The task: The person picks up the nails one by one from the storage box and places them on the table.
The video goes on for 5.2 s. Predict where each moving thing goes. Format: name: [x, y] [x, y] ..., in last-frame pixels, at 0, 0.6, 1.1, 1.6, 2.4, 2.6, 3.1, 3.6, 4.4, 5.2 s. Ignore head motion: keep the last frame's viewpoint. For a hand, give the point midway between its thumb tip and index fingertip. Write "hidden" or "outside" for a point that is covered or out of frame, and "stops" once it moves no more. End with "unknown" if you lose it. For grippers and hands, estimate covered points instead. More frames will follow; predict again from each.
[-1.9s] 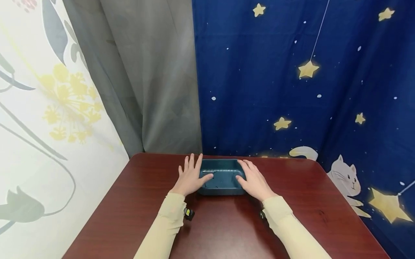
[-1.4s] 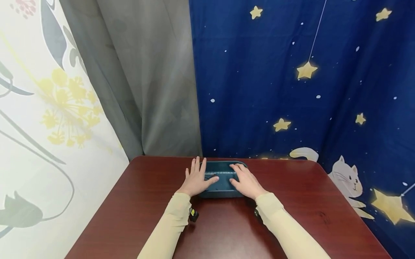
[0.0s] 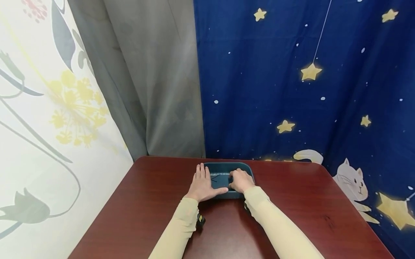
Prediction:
thin metal nail: hidden hidden hidden hidden hidden hidden hidden [229, 179] [236, 174] [248, 176]
right hand: [225, 183] [226, 182] [226, 181] [232, 181] [231, 182] [232, 182] [230, 182] [230, 182] [239, 179] [252, 182]

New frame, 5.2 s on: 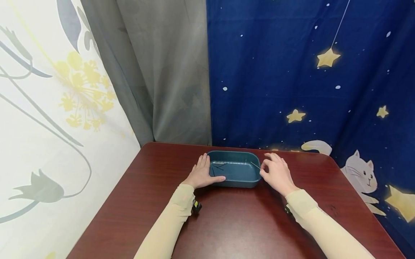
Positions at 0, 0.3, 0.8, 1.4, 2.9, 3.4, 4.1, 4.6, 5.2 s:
thin metal nail: [255, 165] [262, 170] [266, 176] [270, 185] hidden hidden hidden hidden hidden
right hand: [260, 171] [266, 176] [270, 183] [273, 193] [251, 174] [231, 181] [229, 183] [230, 181] [231, 179]

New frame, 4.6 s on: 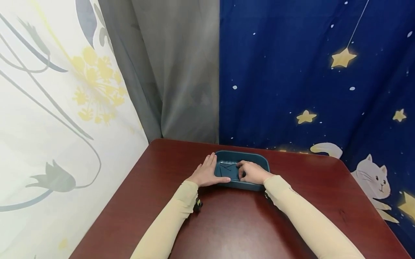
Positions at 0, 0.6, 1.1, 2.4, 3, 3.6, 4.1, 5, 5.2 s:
thin metal nail: hidden [236, 177] [239, 175] [254, 172] [260, 175] [269, 177] [277, 182] [282, 190] [281, 190]
right hand: [237, 181] [238, 178] [242, 179] [258, 177] [264, 180] [274, 182] [283, 188] [289, 196] [288, 198]

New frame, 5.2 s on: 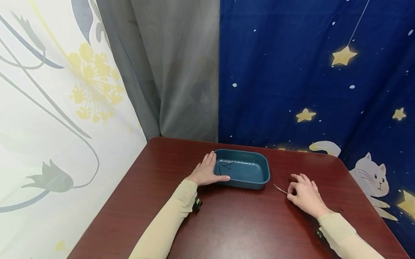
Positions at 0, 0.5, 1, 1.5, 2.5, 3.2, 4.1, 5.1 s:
right hand: [287, 196] [286, 197] [285, 198] [285, 193] [248, 175] [233, 180] [218, 175] [225, 174]

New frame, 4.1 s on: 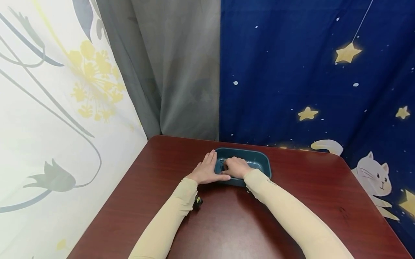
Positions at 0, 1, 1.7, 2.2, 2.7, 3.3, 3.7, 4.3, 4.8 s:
thin metal nail: hidden [227, 168] [233, 167] [240, 165] [249, 163] [265, 163] [273, 164] [281, 170] [282, 179]
right hand: [219, 173] [226, 173] [235, 171] [245, 170] [253, 169] [269, 168] [277, 169] [286, 177] [287, 185]

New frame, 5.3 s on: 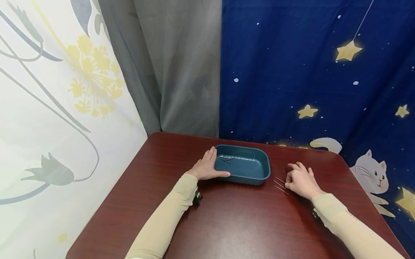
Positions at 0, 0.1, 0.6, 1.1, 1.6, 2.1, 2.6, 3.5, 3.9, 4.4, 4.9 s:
right hand: [286, 186] [285, 186] [286, 187] [282, 179] [262, 170] [249, 176] [243, 176] [219, 173] [227, 174] [234, 174] [232, 175]

